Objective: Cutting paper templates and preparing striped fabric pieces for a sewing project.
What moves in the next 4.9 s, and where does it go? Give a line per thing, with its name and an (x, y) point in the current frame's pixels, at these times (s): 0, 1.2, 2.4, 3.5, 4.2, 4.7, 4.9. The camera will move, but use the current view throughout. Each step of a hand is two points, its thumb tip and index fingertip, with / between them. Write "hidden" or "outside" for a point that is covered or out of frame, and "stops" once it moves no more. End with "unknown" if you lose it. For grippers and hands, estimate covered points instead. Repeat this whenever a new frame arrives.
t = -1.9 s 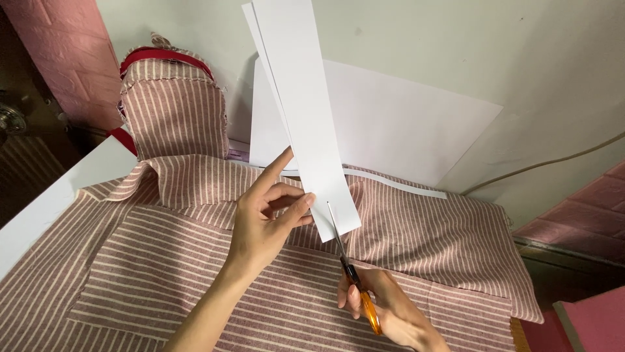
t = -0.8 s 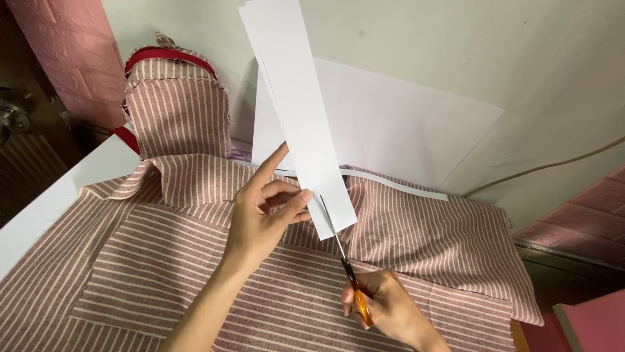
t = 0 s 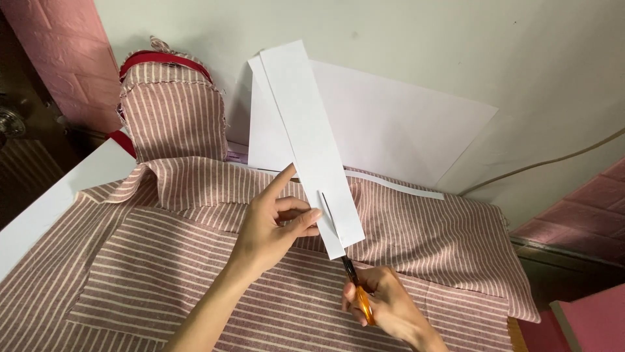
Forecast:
orange-handled scissors: (350, 268) (331, 278) (313, 284) (318, 288) (321, 281) stops
long layered white paper strip: (311, 147) (283, 160) (281, 162) (292, 169) (301, 176) stops
left hand: (318, 215)/(293, 165) (275, 181)/(278, 191) (267, 182)/(270, 195) (280, 190)/(281, 202) (285, 192)/(288, 204) (291, 195)/(293, 206) (293, 197)/(296, 209)
right hand: (345, 285)/(346, 302) (331, 304)/(327, 318) (299, 310)/(311, 333) (303, 302)/(308, 333) (307, 301)/(313, 332) stops

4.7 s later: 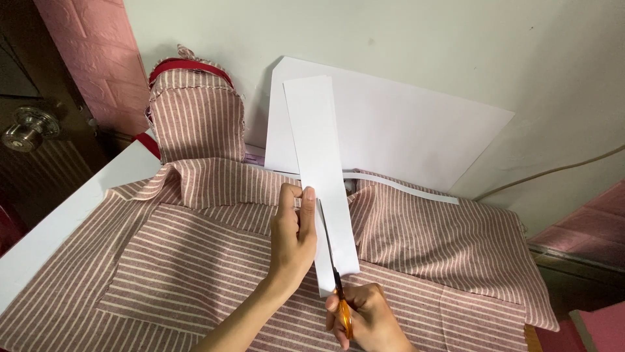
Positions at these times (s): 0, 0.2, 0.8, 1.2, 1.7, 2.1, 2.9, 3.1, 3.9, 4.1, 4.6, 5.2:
orange-handled scissors: (337, 278) (338, 278) (348, 286) (357, 267) (357, 266) (363, 263) (362, 263) (368, 262) (358, 263) (345, 268) (352, 267) (360, 263)
long layered white paper strip: (323, 179) (324, 180) (332, 187) (366, 208) (363, 216) (370, 215) (369, 216) (375, 219) (362, 220) (347, 224) (355, 230) (366, 231)
left hand: (310, 196)/(311, 207) (311, 198)/(314, 210) (318, 201)/(317, 216) (344, 217)/(343, 234) (345, 214)/(338, 233) (353, 220)/(347, 238) (351, 221)/(344, 239) (358, 226)/(347, 244) (333, 205)/(331, 226) (323, 193)/(326, 213) (332, 205)/(330, 226) (348, 217)/(347, 235)
right hand: (325, 303)/(328, 323) (327, 300)/(329, 326) (331, 300)/(333, 313) (380, 280)/(335, 308) (359, 291)/(339, 288) (364, 281)/(349, 280) (354, 274)/(346, 294) (368, 276)/(336, 281) (349, 282)/(337, 295) (336, 287)/(354, 319) (341, 284)/(351, 321) (349, 280)/(360, 309)

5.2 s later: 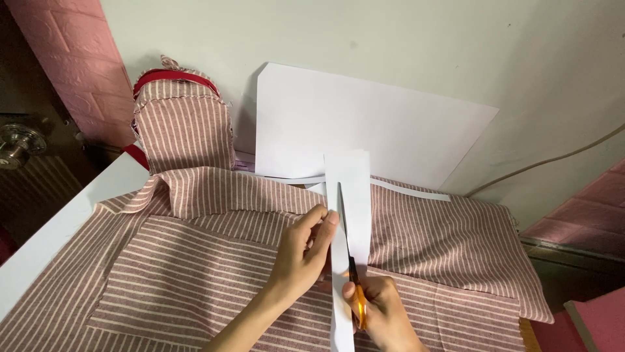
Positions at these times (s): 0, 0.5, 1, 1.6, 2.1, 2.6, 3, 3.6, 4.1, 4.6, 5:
orange-handled scissors: (353, 266) (357, 263) (336, 274) (338, 271) (355, 264) (378, 250) (370, 252) (419, 259) (379, 244) (402, 232) (375, 271)
long layered white paper strip: (355, 235) (361, 234) (337, 241) (338, 240) (357, 233) (370, 236) (372, 231) (308, 210) (320, 210) (342, 207) (287, 163)
left hand: (337, 221)/(337, 240) (339, 226)/(338, 246) (304, 196)/(310, 209) (306, 200)/(314, 209) (346, 235)/(345, 245) (348, 271)/(348, 236) (354, 233)/(359, 247) (285, 190)/(296, 180) (322, 208)/(319, 197) (350, 250)/(347, 244) (314, 206)/(298, 214)
right hand: (342, 284)/(354, 313) (348, 282)/(352, 315) (328, 302)/(335, 325) (330, 303)/(331, 317) (342, 288)/(345, 313) (372, 267)/(369, 306) (371, 267)/(367, 305) (421, 269)/(405, 299) (357, 271)/(359, 262) (371, 259)/(369, 249) (401, 280)/(365, 295)

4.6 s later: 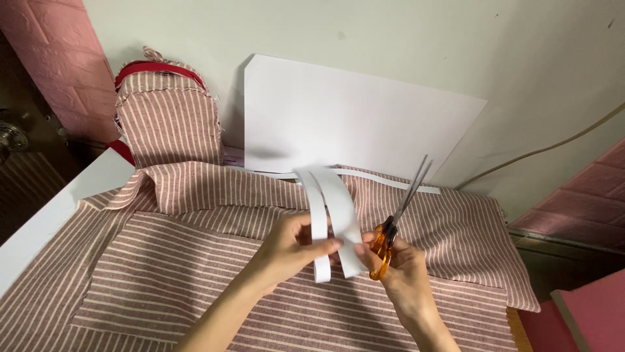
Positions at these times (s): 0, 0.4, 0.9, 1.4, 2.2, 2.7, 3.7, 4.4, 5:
orange-handled scissors: (392, 225) (365, 264) (354, 268) stops
long layered white paper strip: (332, 200) (275, 157) (284, 161) (284, 161) (295, 171) (291, 165) (293, 180) (288, 166) (288, 168)
left hand: (340, 244)/(337, 238) (303, 200)/(287, 208) (320, 215)/(317, 207) (317, 213)/(315, 208) (306, 201)/(308, 199) (303, 202)/(303, 206) (282, 184)/(285, 190) (287, 185)/(283, 209) (284, 186)/(283, 193)
right hand: (362, 252)/(359, 243) (391, 273)/(355, 288) (393, 301)/(345, 302) (388, 297)/(344, 301) (355, 295)/(349, 294) (360, 290)/(352, 304) (357, 296)/(352, 307) (354, 294)/(345, 300) (358, 295)/(352, 304)

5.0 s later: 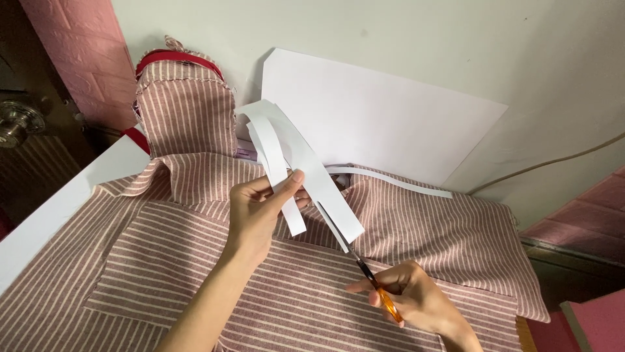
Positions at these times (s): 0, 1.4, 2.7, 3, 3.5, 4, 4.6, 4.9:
orange-handled scissors: (364, 268) (372, 271) (368, 267) (379, 274) (376, 268) (374, 273) (372, 270) (367, 270)
long layered white paper strip: (306, 164) (323, 181) (326, 181) (328, 181) (329, 180) (331, 184) (327, 191) (326, 193)
left hand: (301, 182)/(300, 189) (309, 186)/(304, 206) (317, 195)/(313, 216) (319, 195)/(309, 222) (321, 199)/(308, 228) (321, 200)/(318, 216) (305, 181)/(306, 187) (303, 188)/(300, 181)
right hand: (368, 295)/(362, 304) (372, 300)/(360, 294) (372, 294)/(380, 309) (369, 286)/(379, 303) (370, 289)/(376, 302) (372, 300)/(384, 316) (370, 292)/(375, 309) (365, 297)/(363, 308)

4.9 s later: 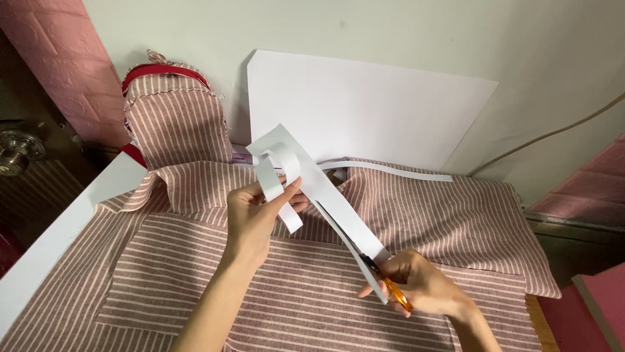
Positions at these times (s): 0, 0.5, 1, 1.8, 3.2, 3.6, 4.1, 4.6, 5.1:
long layered white paper strip: (320, 190) (323, 191) (329, 196) (330, 197) (338, 199) stops
left hand: (297, 187)/(294, 180) (298, 188)/(301, 186) (306, 197)/(304, 189) (299, 195)/(299, 185) (309, 203)/(308, 196) (313, 203)/(312, 199) (305, 206)/(304, 200) (309, 205)/(306, 204) (310, 203)/(310, 208)
right hand: (370, 288)/(369, 300) (373, 281)/(385, 299) (374, 283)/(383, 298) (373, 282)/(380, 296) (373, 284)/(400, 300) (374, 284)/(379, 301) stops

